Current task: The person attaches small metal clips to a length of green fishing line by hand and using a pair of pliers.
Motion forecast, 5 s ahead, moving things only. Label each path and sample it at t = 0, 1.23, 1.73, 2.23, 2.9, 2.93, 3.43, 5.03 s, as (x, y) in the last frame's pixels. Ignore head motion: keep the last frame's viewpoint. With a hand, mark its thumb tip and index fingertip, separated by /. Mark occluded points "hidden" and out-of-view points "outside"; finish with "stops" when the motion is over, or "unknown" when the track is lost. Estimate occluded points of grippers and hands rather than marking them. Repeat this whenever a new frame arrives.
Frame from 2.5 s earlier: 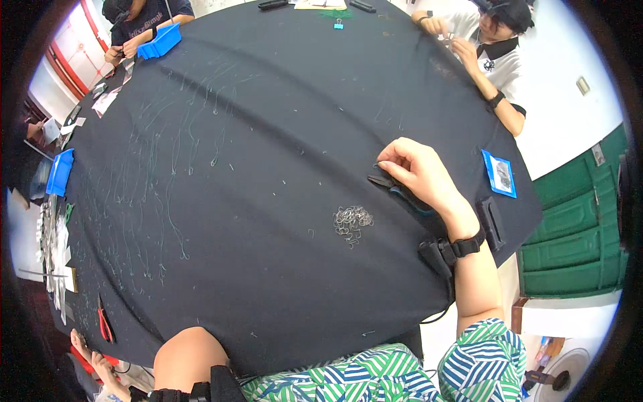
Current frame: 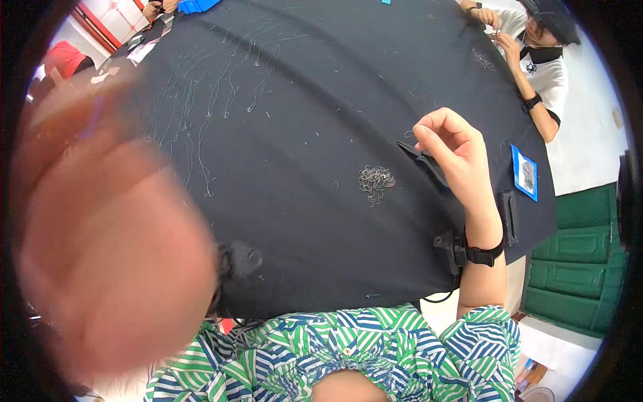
length of green fishing line: hidden (358, 225) (344, 251) (330, 222) (338, 207) (338, 207) (333, 178) (340, 207)
small metal hook clip: (409, 134) (380, 163) (386, 164) (391, 164) (386, 161) (386, 161) (364, 125) (375, 159)
left hand: (170, 72)/(236, 12) (371, 131)/(378, 124) (381, 160)/(382, 138) (384, 163)/(384, 144) (375, 150)/(378, 160) (375, 149)/(378, 160) (354, 125)/(347, 133) (371, 159)/(367, 162)
right hand: (427, 136)/(426, 137) (391, 169)/(390, 165) (393, 171)/(395, 169) (396, 172)/(397, 167) (396, 169)/(396, 165) (396, 168)/(397, 165) (369, 188)/(373, 177) (392, 151)/(384, 143)

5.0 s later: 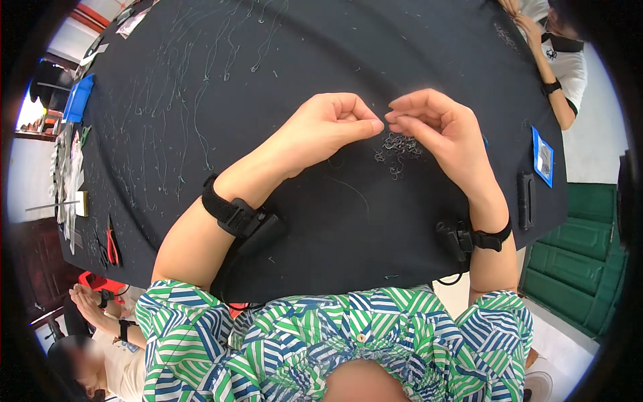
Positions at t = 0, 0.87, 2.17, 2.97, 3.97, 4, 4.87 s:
left hand: (380, 125)/(375, 128) (378, 125)/(375, 127) (381, 123)/(376, 126) (382, 129)/(377, 131) (377, 107)/(374, 114) (377, 106)/(374, 114) (381, 116)/(380, 126)
right hand: (405, 116)/(395, 106) (415, 111)/(402, 100) (404, 117)/(393, 101) (402, 125)/(400, 119) (398, 127)/(401, 119) (393, 132)/(396, 124) (402, 131)/(406, 125)

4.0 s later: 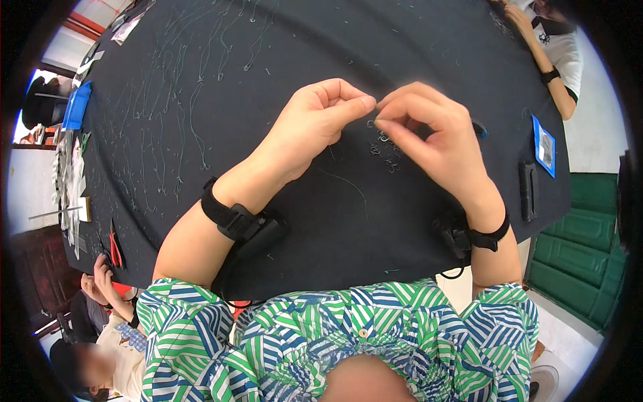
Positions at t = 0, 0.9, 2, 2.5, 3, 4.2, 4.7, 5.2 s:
length of green fishing line: (342, 179) (343, 179) (342, 180) (343, 179) (343, 179) (339, 175) (403, 97) (385, 121)
small metal hook clip: hidden hidden hidden hidden hidden (375, 71) (360, 77) (372, 90)
left hand: (372, 100)/(369, 107) (375, 109)/(376, 119) (379, 112)/(375, 121) (380, 113)/(377, 119) (378, 108)/(373, 115) (364, 72)/(368, 80) (352, 75)/(350, 84) (363, 87)/(362, 92)
right hand: (389, 125)/(391, 116) (398, 124)/(402, 118) (391, 125)/(395, 113) (398, 118)/(402, 112) (395, 119)/(400, 109) (350, 153)/(342, 152) (501, 62)/(499, 77) (472, 66)/(459, 59)

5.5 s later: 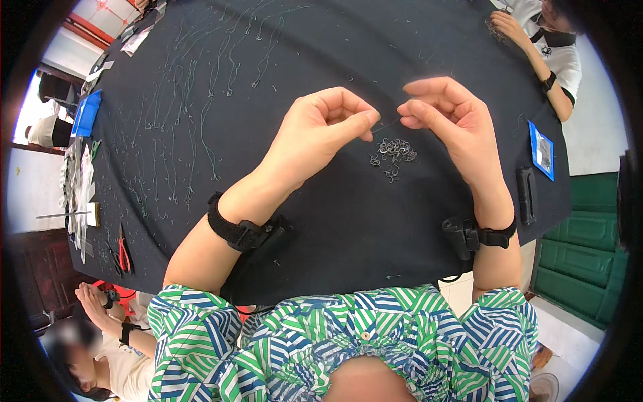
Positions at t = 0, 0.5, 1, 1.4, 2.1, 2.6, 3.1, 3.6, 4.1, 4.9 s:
length of green fishing line: (386, 125) (390, 118) (392, 121) (391, 122) (381, 124) (382, 123) (378, 124) (379, 121) (373, 120) (368, 115)
small metal hook clip: (381, 116) (386, 122) hidden hidden hidden hidden hidden (375, 121) (372, 107) (365, 99)
left hand: (373, 115)/(372, 116) (378, 124)/(378, 123) (381, 123)/(383, 124) (382, 125)/(385, 123) (378, 125)/(376, 127) (378, 126)/(374, 128) (376, 130)/(368, 131) (373, 122)/(366, 128) (366, 109)/(363, 117) (357, 100)/(354, 107)
right hand: (418, 102)/(408, 88) (406, 112)/(405, 109) (403, 120)/(402, 118) (402, 122)/(401, 120) (391, 133)/(395, 112) (394, 131)/(395, 112) (393, 132)/(392, 113) (394, 128)/(389, 121) (372, 135)/(373, 139) (371, 132)/(371, 133)

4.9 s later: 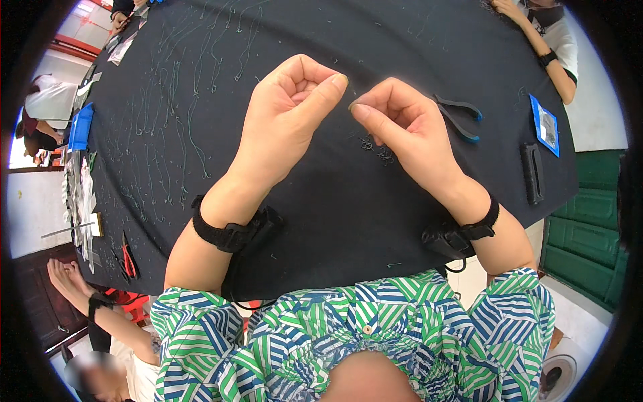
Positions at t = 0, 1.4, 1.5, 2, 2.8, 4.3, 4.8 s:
length of green fishing line: (355, 95) (354, 98) (351, 97) (372, 108) (376, 109) (362, 93) (355, 122)
small metal hook clip: (349, 78) (352, 86) (349, 83) (370, 103) (372, 102) (363, 89) (368, 98)
left hand: (340, 81)/(339, 88) (345, 90)/(333, 94) (342, 85)/(331, 91) (352, 110)/(345, 106) (350, 104)/(348, 100) (346, 95)/(343, 88) (353, 102)/(350, 97)
right hand: (359, 113)/(360, 115) (356, 114)/(363, 118) (357, 122)/(366, 119) (373, 95)/(371, 92) (379, 95)/(376, 87) (369, 114)/(373, 110) (373, 93)/(367, 91)

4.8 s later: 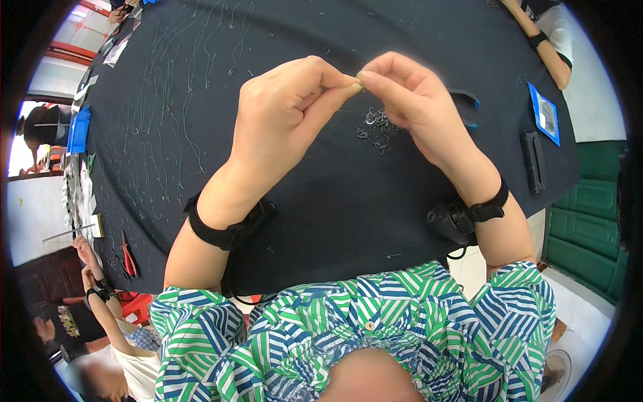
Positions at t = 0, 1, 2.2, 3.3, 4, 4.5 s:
black pliers with blue-tipped handles: (461, 98) (461, 98) (461, 98) (409, 56) (373, 69) (388, 68)
length of green fishing line: (350, 111) (350, 110) (356, 82) (329, 60) (328, 57) (330, 49)
small metal hook clip: (362, 85) (359, 84) (357, 76) (328, 55) (329, 54) (346, 47)
left hand: (346, 90)/(343, 86) (347, 92)/(335, 91) (340, 74)/(346, 70) (318, 50)/(324, 53) (321, 53)/(318, 62) (319, 55)/(314, 64)
right hand: (367, 81)/(360, 79) (359, 87)/(358, 90) (344, 117)/(342, 122) (416, 72)/(411, 70) (391, 102)/(413, 89) (402, 86)/(420, 77)

